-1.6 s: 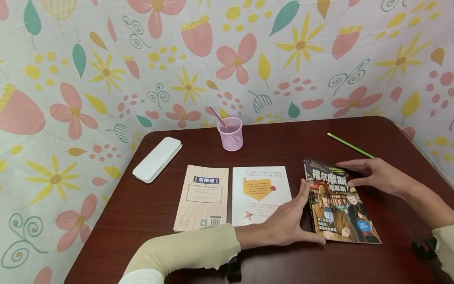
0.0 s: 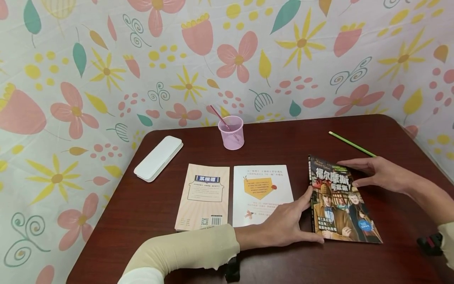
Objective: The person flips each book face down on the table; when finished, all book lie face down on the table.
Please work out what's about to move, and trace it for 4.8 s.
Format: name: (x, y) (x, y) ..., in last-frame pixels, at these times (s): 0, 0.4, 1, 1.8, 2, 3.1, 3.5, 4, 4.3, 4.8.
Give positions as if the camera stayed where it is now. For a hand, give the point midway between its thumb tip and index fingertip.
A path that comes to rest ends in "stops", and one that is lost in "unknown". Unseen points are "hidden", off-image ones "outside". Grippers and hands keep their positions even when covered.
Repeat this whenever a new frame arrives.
black Sherlock Holmes book with illustrated cover: (342, 200) (343, 199) (343, 193) (335, 171) (334, 165) (336, 176) (334, 181) (329, 187) (327, 188) (327, 190)
left hand: (326, 212) (326, 213) (330, 212) (317, 200) (313, 197) (309, 203) (318, 212) (326, 221) stops
right hand: (353, 175) (353, 173) (361, 161) (367, 143) (366, 139) (353, 140) (347, 146) (344, 151) (342, 153) (337, 155)

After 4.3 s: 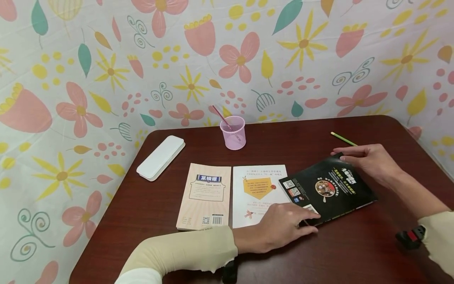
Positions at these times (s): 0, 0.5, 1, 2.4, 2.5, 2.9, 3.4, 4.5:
black Sherlock Holmes book with illustrated cover: (328, 189) (328, 191) (328, 192) (327, 194) (327, 193) (326, 195) (327, 196) (330, 198)
left hand: (328, 224) (326, 221) (315, 201) (298, 189) (298, 190) (299, 195) (304, 206) (311, 216)
right hand: (344, 153) (339, 155) (338, 162) (360, 188) (360, 187) (360, 184) (360, 178) (354, 172)

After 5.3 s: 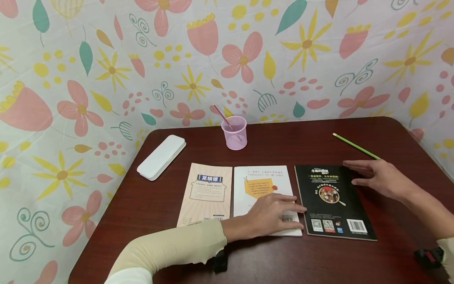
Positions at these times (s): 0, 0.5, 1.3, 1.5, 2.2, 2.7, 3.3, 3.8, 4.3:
left hand: (312, 218) (298, 204) (281, 198) (282, 198) (279, 195) (251, 181) (226, 184) (225, 191) (227, 194)
right hand: (353, 172) (340, 176) (332, 187) (332, 187) (331, 187) (330, 189) (327, 189) (326, 193) (325, 196)

